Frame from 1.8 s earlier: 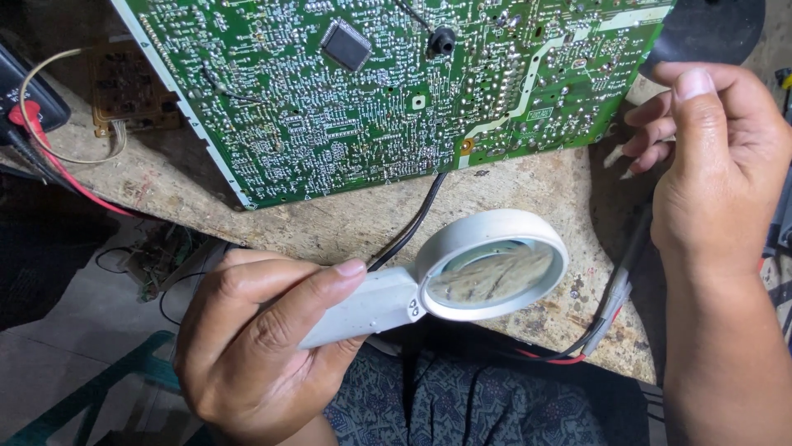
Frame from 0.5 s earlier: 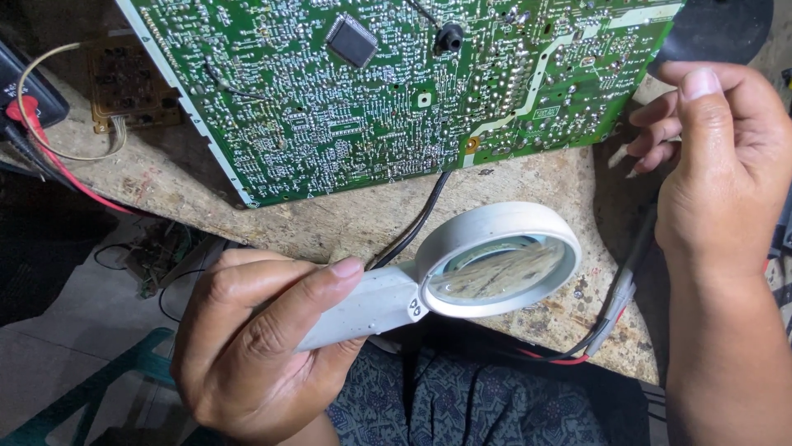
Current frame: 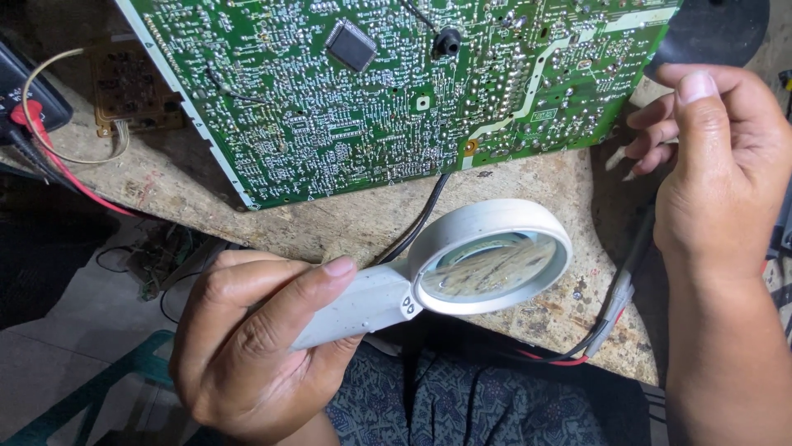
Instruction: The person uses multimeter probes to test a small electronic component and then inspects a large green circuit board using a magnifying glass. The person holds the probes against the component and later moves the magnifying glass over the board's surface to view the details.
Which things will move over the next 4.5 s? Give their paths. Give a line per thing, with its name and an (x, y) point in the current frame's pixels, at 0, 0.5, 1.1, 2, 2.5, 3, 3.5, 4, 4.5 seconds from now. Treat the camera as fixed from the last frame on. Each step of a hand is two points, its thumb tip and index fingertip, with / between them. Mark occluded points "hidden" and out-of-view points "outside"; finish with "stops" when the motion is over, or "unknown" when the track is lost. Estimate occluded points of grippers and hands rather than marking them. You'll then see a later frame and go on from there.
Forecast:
white magnifying glass: (422, 281) (386, 250) (361, 247) (375, 265) (373, 263) (372, 271) (350, 274) (364, 262) (370, 269)
left hand: (368, 285)/(343, 265) (346, 276)/(311, 233) (285, 247)/(246, 221) (259, 278)/(259, 247) (259, 276)/(263, 242) (261, 279)/(261, 251) (237, 290)/(237, 264) (254, 284)/(254, 251) (260, 284)/(262, 255)
right hand: (695, 78)/(660, 78) (690, 77)/(660, 80) (691, 102)/(664, 96) (686, 106)/(661, 102) stops

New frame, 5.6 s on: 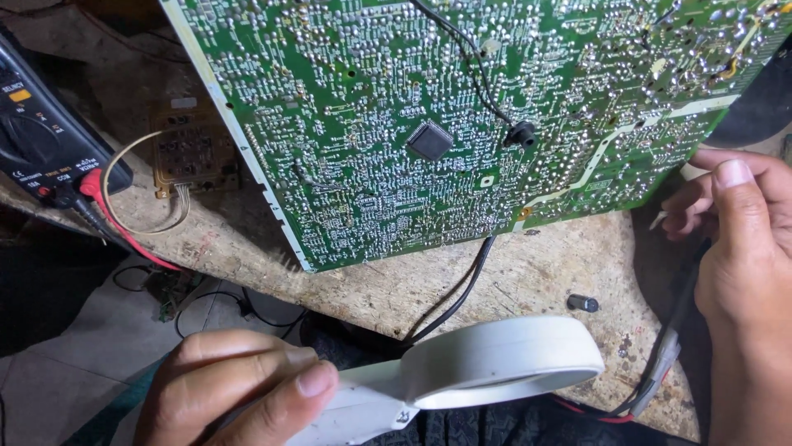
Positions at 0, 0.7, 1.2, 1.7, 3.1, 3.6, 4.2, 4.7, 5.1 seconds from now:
white magnifying glass: (423, 382) (423, 416) (415, 433) outside (483, 430) (476, 419) (491, 419) (493, 415) (506, 415)
left hand: (318, 408)/(324, 369) outside/(335, 413) (334, 411)/(337, 432) outside (425, 427)/(410, 422) (382, 396)/(404, 415) (420, 396)/(420, 414) (424, 410)/(423, 409) (447, 410)/(437, 409)
right hand: (730, 169)/(705, 161) (730, 166)/(703, 157) (726, 162)/(695, 149) (721, 157)/(688, 138) (724, 158)/(698, 156) stops

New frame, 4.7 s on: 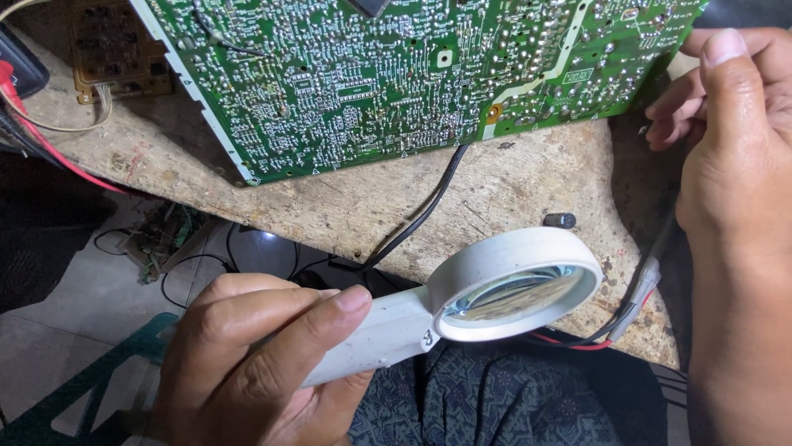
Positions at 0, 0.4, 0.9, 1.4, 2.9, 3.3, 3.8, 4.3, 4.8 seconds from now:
white magnifying glass: (441, 315) (454, 313) (483, 311) (501, 298) (468, 291) (551, 205) (629, 228) (618, 243) (618, 243)
small black capacitor: (559, 221) (559, 221) (559, 221) (559, 221) (694, 155) outside (705, 118) (622, 233) (601, 254)
left hand: (364, 311)/(355, 300) (390, 310)/(370, 299) (420, 308)/(401, 289) (446, 294)/(422, 279) (503, 350)/(485, 319) (605, 262)/(566, 221) (681, 277)/(670, 241) (711, 293)/(714, 261) (642, 276)/(628, 278)
right hand: (722, 42)/(689, 49) (723, 41)/(690, 47) (728, 38)/(690, 50) (720, 36)/(688, 49) (712, 184)/(676, 176) outside (722, 153)/(708, 111) (615, 225)/(597, 209) (626, 242)/(612, 257)

